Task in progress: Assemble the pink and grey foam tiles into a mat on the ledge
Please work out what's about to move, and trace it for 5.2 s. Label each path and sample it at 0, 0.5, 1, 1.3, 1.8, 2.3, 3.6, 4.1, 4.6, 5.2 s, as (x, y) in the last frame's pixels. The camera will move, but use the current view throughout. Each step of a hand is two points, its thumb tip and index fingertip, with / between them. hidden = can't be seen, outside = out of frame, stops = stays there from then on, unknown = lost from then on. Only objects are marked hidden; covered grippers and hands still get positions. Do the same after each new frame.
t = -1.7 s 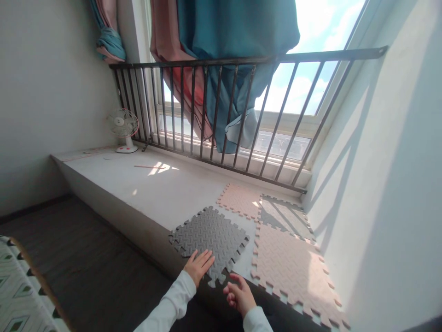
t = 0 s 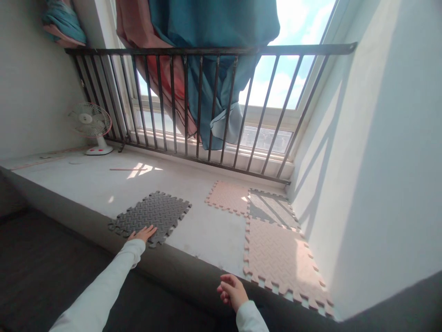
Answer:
left hand: (149, 238)/(157, 228) (191, 270)/(194, 245) (259, 293)/(263, 272) (260, 281)/(261, 270) (255, 277)/(260, 271) (254, 281)/(261, 271) (252, 286)/(259, 280) (249, 288)/(260, 277) (259, 276)/(264, 270) (258, 279)/(259, 278)
right hand: (219, 280)/(222, 279) (228, 273)/(232, 272) (272, 290)/(279, 286) (278, 308)/(284, 304) (280, 299)/(284, 297) (283, 293)/(284, 290) unknown

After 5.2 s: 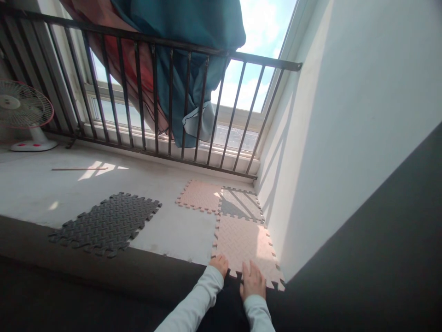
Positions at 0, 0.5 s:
right hand: (248, 287)/(242, 264) (244, 267)/(239, 259)

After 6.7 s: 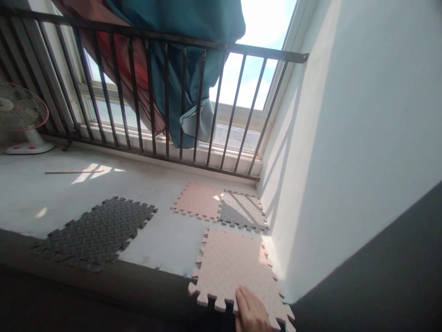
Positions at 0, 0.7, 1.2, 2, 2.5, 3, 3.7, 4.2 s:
pink foam tile: (236, 272) (207, 234) (109, 231) (97, 229) stops
pink foam tile: (198, 201) (198, 201) (198, 201) (198, 201) (198, 201) (198, 204) (174, 246) (172, 249)
grey foam tile: (242, 210) (242, 210) (242, 210) (242, 210) (242, 210) (243, 211) (245, 263) (244, 261)
right hand: (242, 307)/(234, 289) (199, 268)/(193, 251) (66, 273)/(73, 256) (225, 258)/(220, 250) unknown

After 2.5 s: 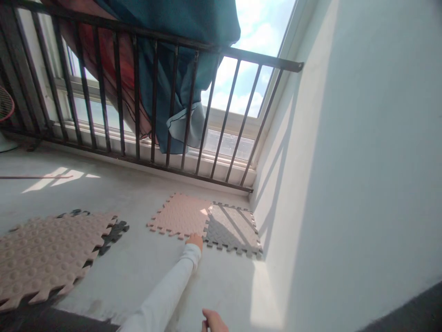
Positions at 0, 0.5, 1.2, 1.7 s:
pink foam tile: (181, 217) (177, 222) (130, 292) (125, 299)
grey foam tile: (233, 228) (233, 230) (232, 308) (231, 305)
left hand: (200, 242)/(200, 241) (201, 244)/(200, 242) outside outside/(158, 324)

